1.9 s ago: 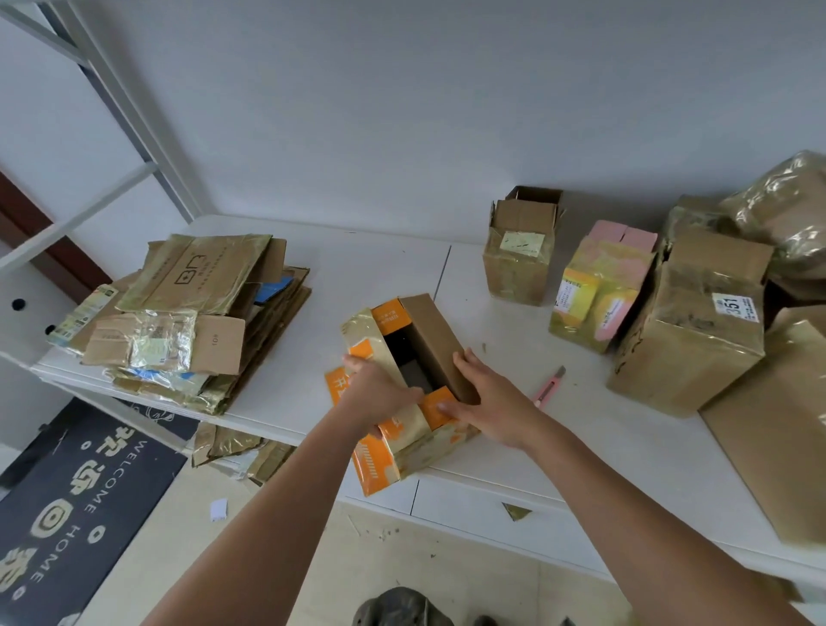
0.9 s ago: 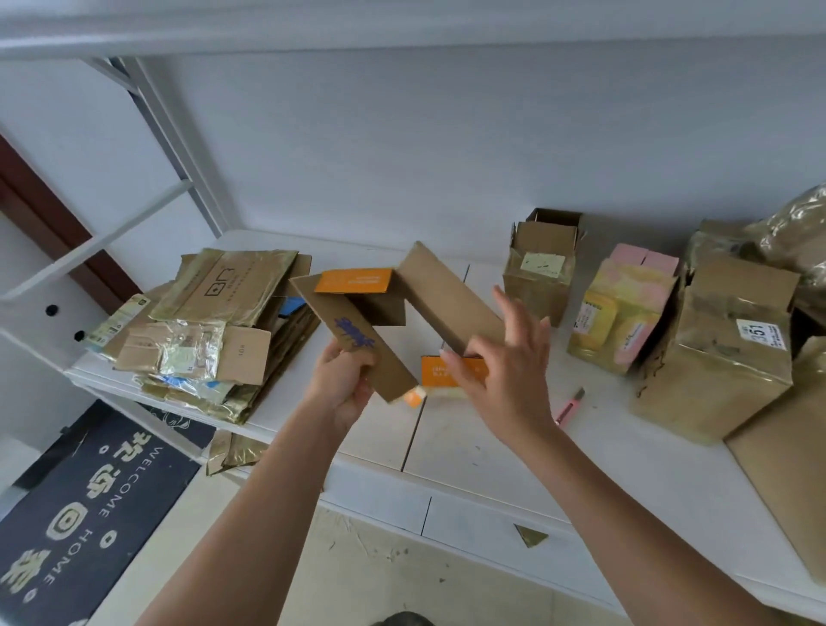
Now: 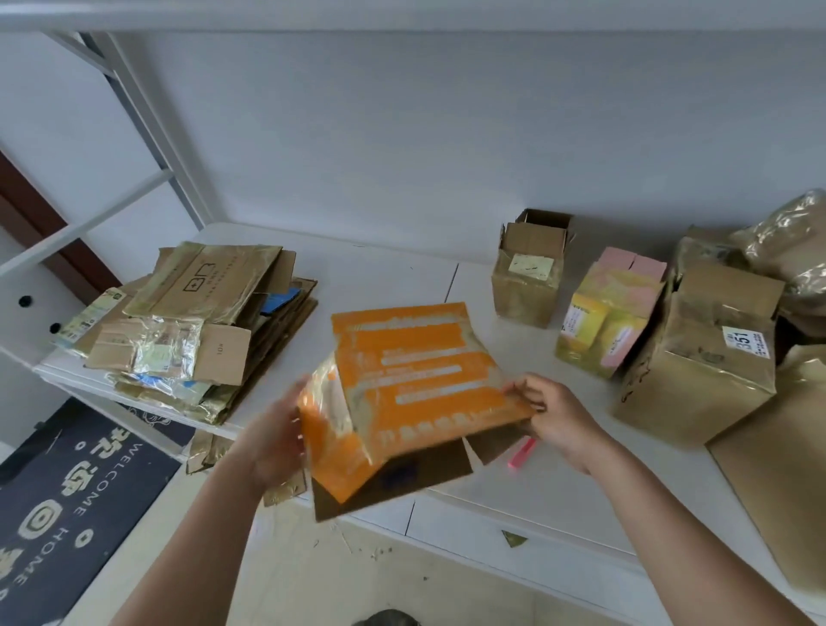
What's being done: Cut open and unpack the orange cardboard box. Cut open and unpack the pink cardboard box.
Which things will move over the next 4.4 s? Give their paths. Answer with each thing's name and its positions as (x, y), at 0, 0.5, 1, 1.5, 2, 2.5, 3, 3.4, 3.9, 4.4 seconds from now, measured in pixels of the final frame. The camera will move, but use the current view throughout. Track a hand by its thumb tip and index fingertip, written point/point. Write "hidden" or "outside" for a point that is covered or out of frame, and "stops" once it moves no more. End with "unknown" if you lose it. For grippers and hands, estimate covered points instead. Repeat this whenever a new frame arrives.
orange cardboard box: (410, 400) (390, 435) (388, 395) (215, 293) (195, 316) (205, 321) (194, 311) stops
small brown taped box: (530, 268) (530, 268) (530, 268) (530, 268) (530, 268) (530, 268) (530, 268) (530, 268) (520, 281) (456, 260)
pink and white cardboard box: hidden hidden hidden hidden hidden hidden hidden hidden (530, 252) (424, 308)
left hand: (315, 380)/(336, 408) (334, 437)/(309, 450) (304, 412)/(304, 402) (154, 359)/(155, 356) (175, 363)/(160, 330) (192, 371)/(188, 327) (240, 326)/(254, 301) (392, 347)/(390, 319) (382, 380)/(378, 356) (368, 292)/(357, 296)
right hand: (517, 425)/(497, 395) (408, 446)/(409, 404) (382, 455)/(407, 384) (264, 316)/(279, 270) (242, 341)/(253, 310) (221, 353)/(260, 315) (381, 334)/(392, 294) (533, 269)/(556, 219) (506, 331)/(507, 282) (502, 265)/(486, 278)

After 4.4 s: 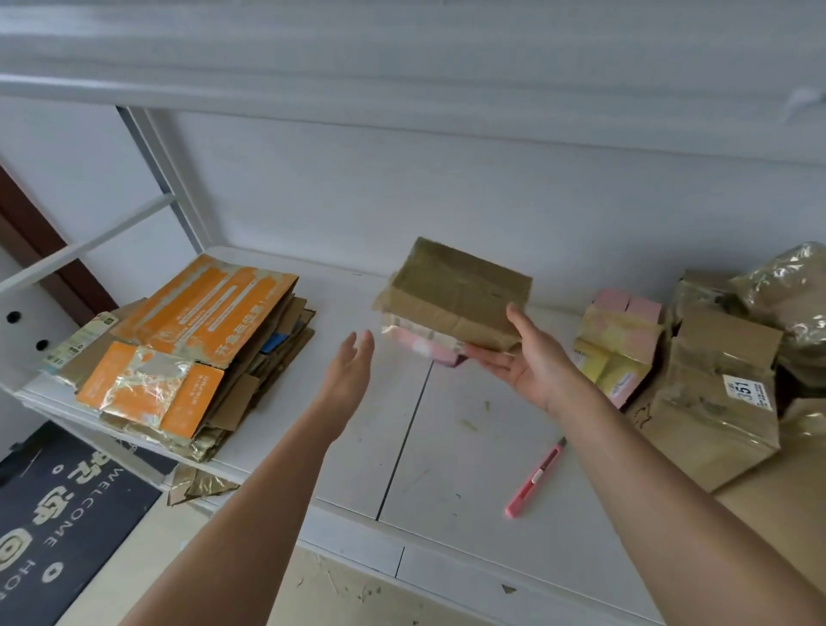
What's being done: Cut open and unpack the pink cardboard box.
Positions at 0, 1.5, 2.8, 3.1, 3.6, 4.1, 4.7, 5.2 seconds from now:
small brown taped box: (457, 294) (429, 461) (472, 480) (471, 480) (467, 479) (464, 480) (490, 463) (477, 459)
pink utility knife: (534, 479) (534, 479) (510, 433) (503, 439) (516, 473) (560, 563) (643, 535) (637, 538)
left hand: (368, 328)/(356, 330) (404, 441)/(378, 423) (458, 469)/(446, 419) (458, 469)/(444, 419) (458, 469)/(445, 418) (456, 472)/(445, 419) (527, 490)/(521, 419) (529, 489)/(504, 421)
right hand: (504, 306)/(487, 317) (483, 432)/(493, 414) (483, 416)/(486, 418) (477, 421)/(480, 421) (480, 462)/(490, 474) (510, 528)/(525, 549) (609, 488)/(598, 493) (603, 487)/(601, 498)

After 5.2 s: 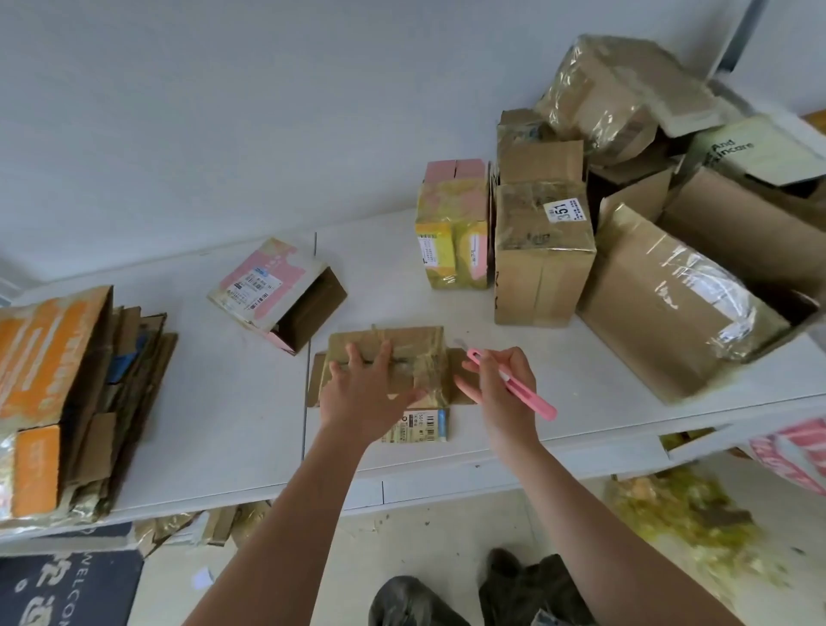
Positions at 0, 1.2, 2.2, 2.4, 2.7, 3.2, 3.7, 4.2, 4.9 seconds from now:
small brown taped box: (394, 378) (387, 378) (389, 379) (380, 404) (372, 417) (388, 400) stops
pink utility knife: (512, 383) (487, 384) (474, 331) (468, 354) (480, 379) (484, 370) (477, 364) (481, 361) (509, 381)
left hand: (423, 386)/(386, 336) (410, 385)/(387, 339) (344, 371)/(349, 371) (330, 379)/(323, 395) (400, 371)/(323, 383) (391, 439)/(397, 366) (410, 435)/(397, 370) (409, 430)/(396, 372) (408, 427)/(396, 371)
right hand: (480, 353)/(480, 364) (461, 362)/(464, 371) (445, 313)/(454, 319) (442, 332)/(450, 340) (453, 354)/(459, 361) (449, 349)/(454, 356) (441, 347)/(445, 356) (446, 350)/(452, 363) (469, 378)/(474, 388)

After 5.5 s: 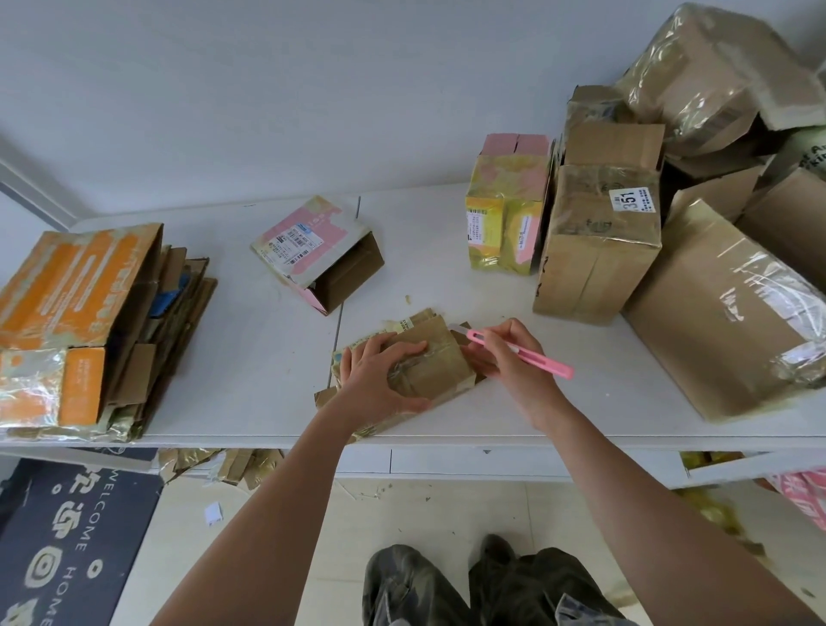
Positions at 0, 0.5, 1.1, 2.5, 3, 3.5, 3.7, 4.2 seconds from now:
small brown taped box: (410, 369) (413, 368) (411, 370) (374, 398) (377, 401) (379, 399) (384, 398) (381, 391)
pink utility knife: (518, 351) (551, 364) (510, 352) (415, 411) (297, 398) stops
left hand: (431, 399)/(426, 343) (432, 400)/(427, 344) (430, 400)/(426, 346) (350, 378)/(326, 369) (356, 381)/(347, 395) (353, 381)/(346, 393) (353, 377)/(345, 393) (368, 396)/(354, 379)
right hand: (479, 334)/(484, 344) (494, 346)/(501, 358) (478, 333)/(486, 344) (468, 354)/(457, 331) (364, 375)/(397, 341) (393, 363)/(392, 336) (406, 362)/(401, 332) (378, 402)/(402, 339)

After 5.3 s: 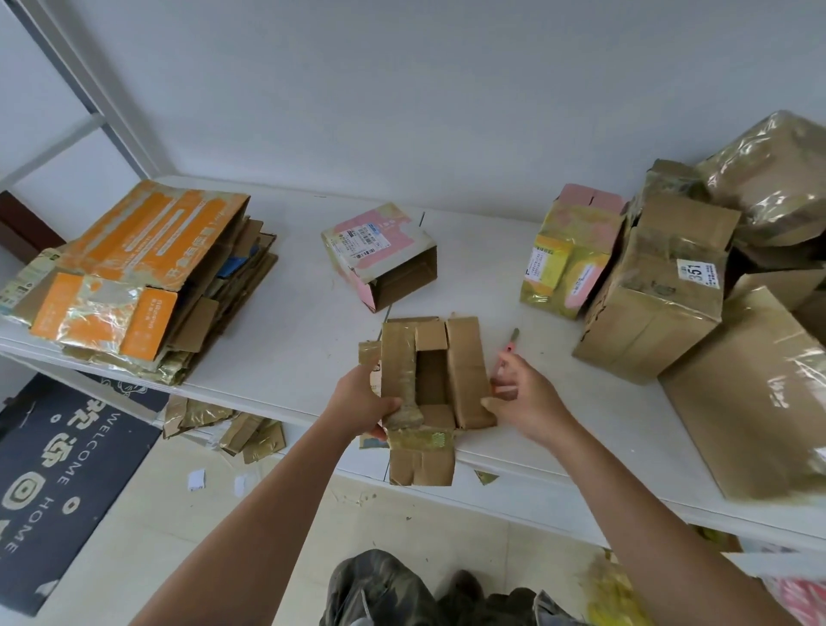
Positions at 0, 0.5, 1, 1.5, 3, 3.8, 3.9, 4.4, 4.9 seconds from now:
small brown taped box: (429, 394) (425, 393) (421, 396) (410, 403) stops
pink utility knife: (508, 351) (508, 351) (508, 351) (508, 351) (490, 381) (504, 361) (504, 361) (506, 369) (524, 377)
left hand: (398, 403)/(382, 362) (423, 390)/(391, 351) (398, 368)/(389, 342) (401, 393)/(403, 339) (428, 364)/(411, 334) (426, 353)/(405, 340) (426, 354)/(405, 340) (422, 352)/(406, 340) (415, 347)/(410, 344)
right hand: (485, 404)/(490, 360) (439, 410)/(454, 370) (438, 411)/(452, 371) (441, 375)/(456, 350) (517, 363)/(510, 357) (469, 341)/(465, 349) (469, 339)/(464, 348) (461, 350)/(471, 363) (483, 364)/(489, 372)

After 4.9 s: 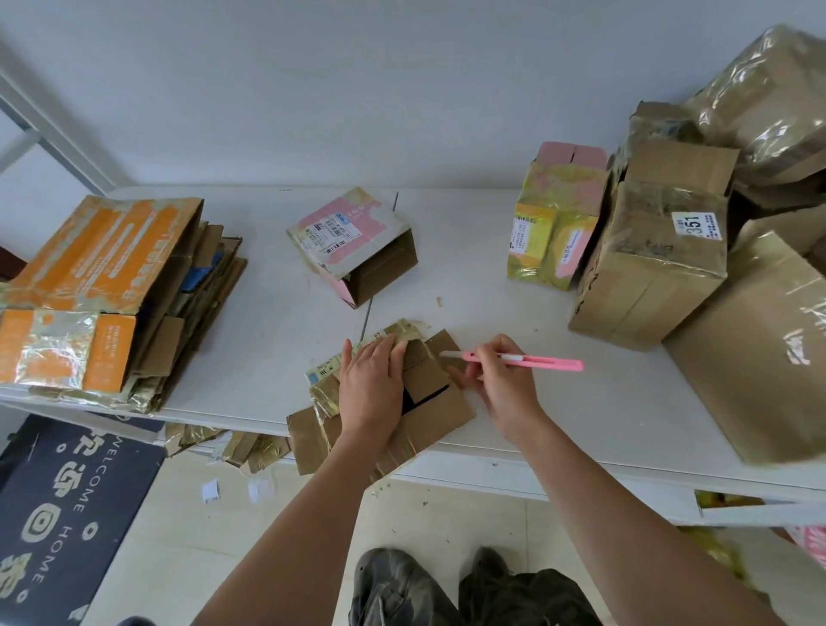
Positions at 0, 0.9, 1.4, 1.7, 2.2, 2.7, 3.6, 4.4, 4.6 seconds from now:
small brown taped box: (394, 400) (377, 399) (369, 391) (374, 380) (343, 359) (343, 393) (37, 329) outside (10, 312)
pink utility knife: (516, 360) (501, 349) (501, 349) (501, 349) (501, 349) (501, 349) (501, 349) hidden hidden
left hand: (396, 342)/(393, 339) (347, 334)/(340, 311) (352, 397)/(304, 365) (324, 372)/(291, 346) (249, 398)/(254, 359) (272, 387)/(266, 384) outside outside outside
right hand: (472, 351)/(479, 360) (394, 393)/(426, 349) (423, 369)/(428, 379) (409, 365)/(419, 326) (441, 347)/(387, 326) (382, 412)/(380, 385) (111, 316)/(101, 270) (29, 280)/(48, 271) (17, 311)/(60, 289)

